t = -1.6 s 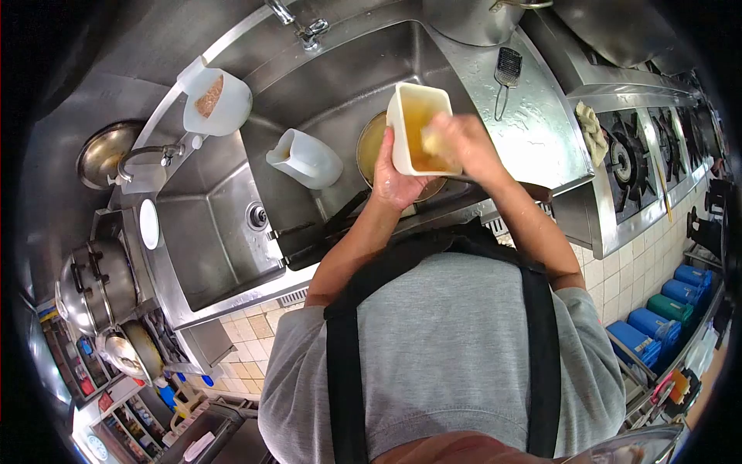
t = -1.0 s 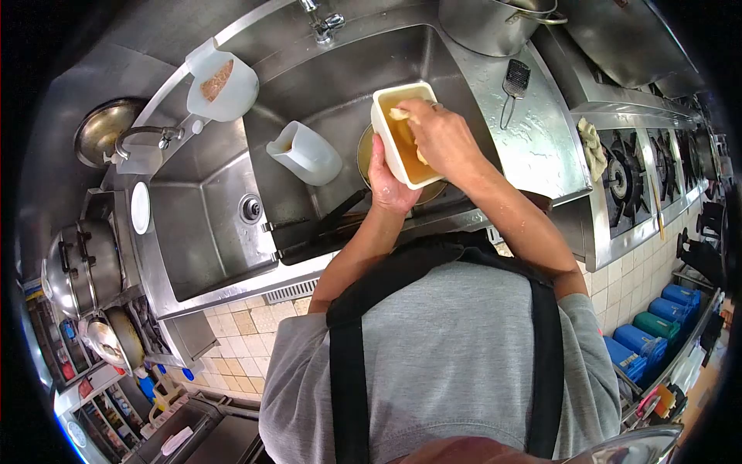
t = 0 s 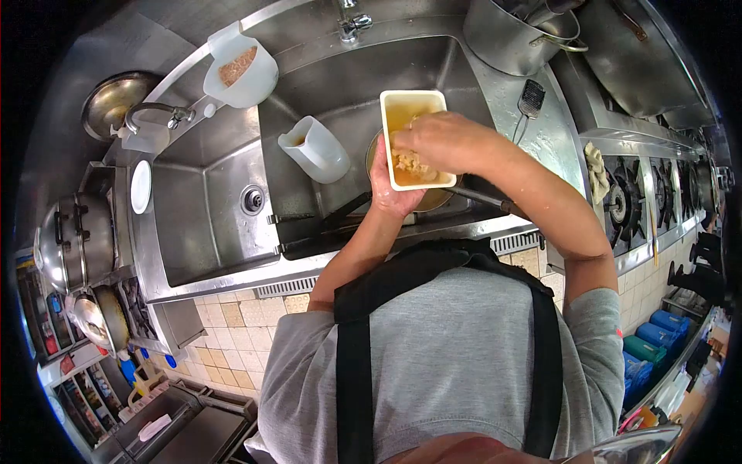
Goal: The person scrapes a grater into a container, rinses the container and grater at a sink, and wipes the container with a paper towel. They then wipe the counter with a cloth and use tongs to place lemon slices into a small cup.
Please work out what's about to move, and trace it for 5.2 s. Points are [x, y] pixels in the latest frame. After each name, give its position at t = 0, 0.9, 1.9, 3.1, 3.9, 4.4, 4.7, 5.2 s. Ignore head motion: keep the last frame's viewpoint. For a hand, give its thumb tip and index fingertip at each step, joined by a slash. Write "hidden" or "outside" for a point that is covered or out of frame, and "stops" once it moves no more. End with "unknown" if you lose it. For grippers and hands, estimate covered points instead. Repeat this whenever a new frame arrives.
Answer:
cream rectangular plastic container: [417, 139] [414, 138] [408, 139] stops
clump of pale yellow grated food: [413, 162] [400, 158] [398, 160] [396, 158] [392, 153] [391, 164] [394, 167] [389, 163]
left hand: [380, 138]/[412, 127] [373, 136]/[408, 126] [367, 141]/[396, 125] [365, 139]/[399, 128] [367, 141]/[399, 130] [365, 145]/[393, 130] stops
right hand: [417, 152]/[407, 147] [406, 150]/[403, 148] [408, 150]/[398, 146] [408, 154]/[407, 154] [394, 151]/[397, 147] [404, 155]/[394, 153] [399, 150]/[393, 144] [396, 145]/[389, 137]

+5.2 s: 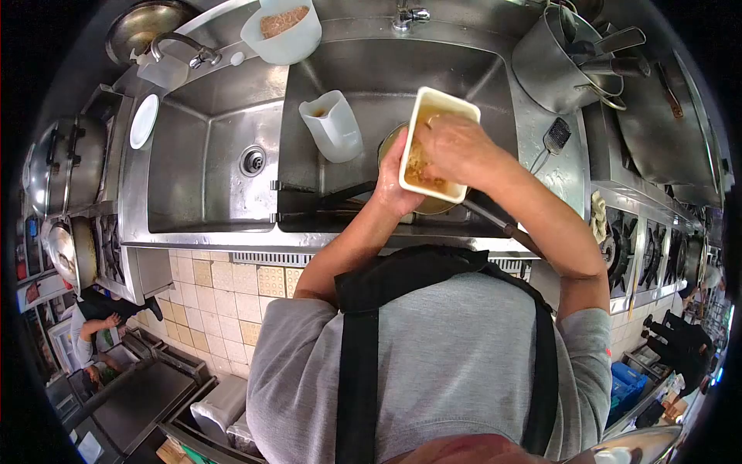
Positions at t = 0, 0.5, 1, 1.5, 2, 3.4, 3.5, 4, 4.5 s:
right hand: [432, 145]/[426, 135] [443, 152]/[438, 144] [431, 142]/[419, 132] [424, 155]/[418, 143] [434, 144]/[423, 135] [433, 155]/[418, 140] [428, 151]/[421, 140] [420, 153]/[412, 143] [422, 147]/[423, 145]

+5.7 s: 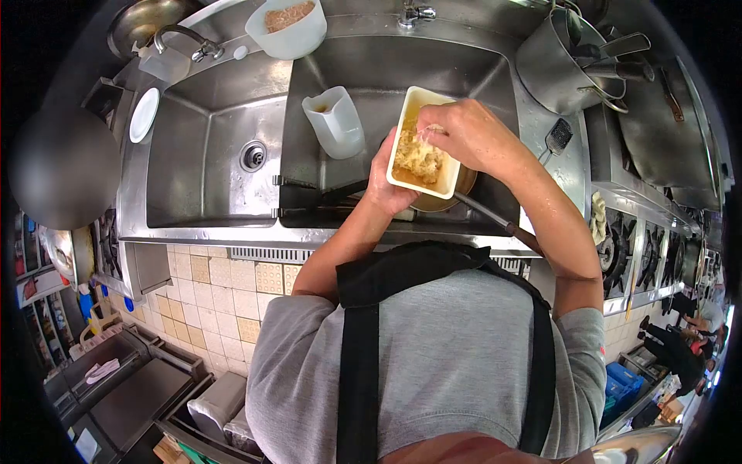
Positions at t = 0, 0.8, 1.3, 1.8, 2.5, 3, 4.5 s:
clump of pale yellow grated food: [422, 154] [419, 153] [414, 155] [415, 152] [424, 148] [416, 140] [411, 143]
right hand: [430, 136]/[427, 131] [433, 132]/[423, 125] [429, 147]/[427, 134] [435, 140]/[428, 133] [440, 130]/[435, 126] [439, 121]/[438, 121] [420, 128]/[407, 121]

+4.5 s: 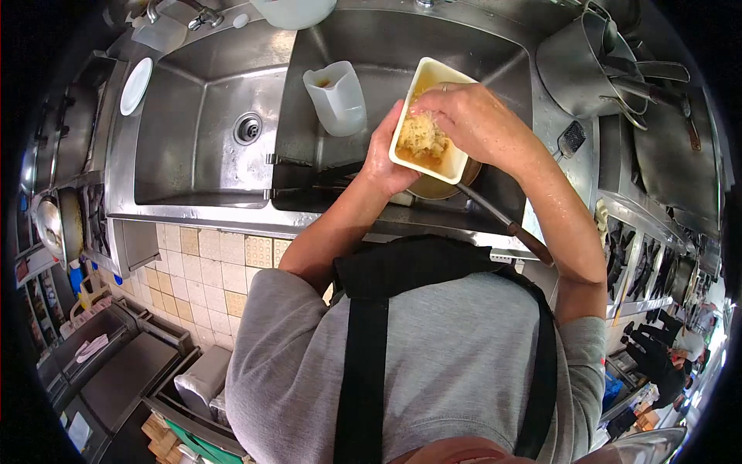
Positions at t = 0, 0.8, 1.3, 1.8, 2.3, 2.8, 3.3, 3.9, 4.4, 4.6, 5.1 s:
cream rectangular plastic container: [436, 121] [437, 110] [402, 125] [407, 135] [415, 156] [415, 146] [404, 126] [401, 142] [401, 134] [407, 133] [398, 131]
clump of pale yellow grated food: [424, 133] [428, 114] [387, 130] [397, 157] [410, 188] [416, 186] [403, 175] [388, 164] [395, 151] [399, 144] [381, 141]
left hand: [395, 103]/[429, 103] [399, 94]/[430, 94] [366, 114]/[397, 109] [363, 128]/[393, 120] [394, 157]/[410, 142] [408, 158]/[417, 145] [392, 133]/[413, 138] [387, 145]/[408, 145] [376, 149]/[398, 134] [369, 120]/[401, 112] [353, 116]/[389, 111]
right hand: [436, 119]/[422, 109] [440, 104]/[433, 94] [398, 116]/[384, 110] [394, 137]/[387, 126] [414, 167]/[417, 157] [419, 169]/[423, 163] [433, 191]/[435, 152] [409, 170]/[415, 132] [391, 140]/[393, 139] [408, 136]/[400, 124] [399, 130]/[394, 124]

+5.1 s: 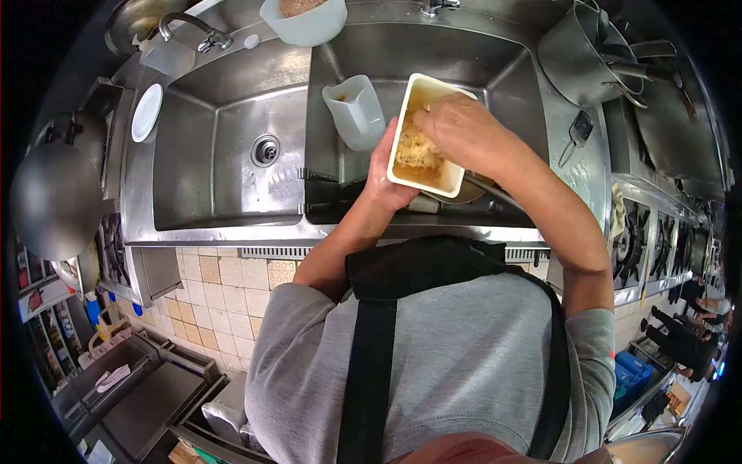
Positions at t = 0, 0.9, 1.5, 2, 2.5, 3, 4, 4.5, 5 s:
cream rectangular plastic container: [432, 135] [362, 141] [348, 135] [349, 138] [345, 147] [326, 143] [368, 132] [420, 154] [427, 165]
flat metal grater with wire handle: [579, 133] [579, 133] [579, 133] [579, 133] [579, 133] [579, 133] [579, 133] [571, 132] [602, 236]
clump of pale yellow grated food: [419, 145] [360, 145] [348, 136] [349, 143] [345, 152] [331, 143] [373, 139] [416, 152] [424, 166]
left hand: [388, 123]/[422, 116] [331, 142]/[352, 126] [323, 139]/[342, 121] [324, 143]/[343, 126] [311, 154]/[339, 135] [303, 145]/[330, 123] [351, 133]/[387, 122] [376, 145]/[413, 129] [393, 151]/[426, 140]
right hand: [435, 133]/[429, 127] [466, 17]/[461, 19] [455, 19]/[455, 9] [445, 87]/[441, 86] [464, 2]/outside outside/[443, 1] [571, 136]/[580, 142] [574, 162]/[575, 162] [599, 269]/[593, 274]

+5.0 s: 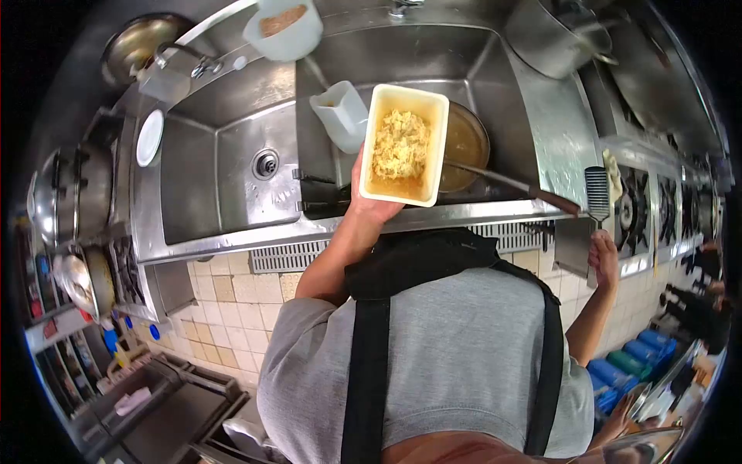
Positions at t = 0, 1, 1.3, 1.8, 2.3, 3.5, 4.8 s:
cream rectangular plastic container: [405, 144] [590, 315] [612, 315] [647, 291] [664, 310] [690, 312] [693, 326]
flat metal grater with wire handle: [598, 200] [601, 352] [628, 356] [667, 341] [676, 338] [693, 318] [693, 331]
clump of pale yellow grated food: [401, 145] [592, 311] [611, 314] [646, 294] [664, 308] hidden [692, 326]
left hand: [372, 136]/[400, 122] [594, 288]/[602, 297] [617, 297]/[620, 305] [651, 278]/[650, 292] [668, 295]/[668, 305] [695, 301]/[691, 307] [696, 319]/[693, 322]
right hand: [600, 232]/[595, 238] [611, 368]/[612, 364] [633, 374]/[635, 369] [657, 364]/[656, 357] [667, 349]/[667, 346] [688, 316]/[692, 322] [691, 333]/[691, 334]

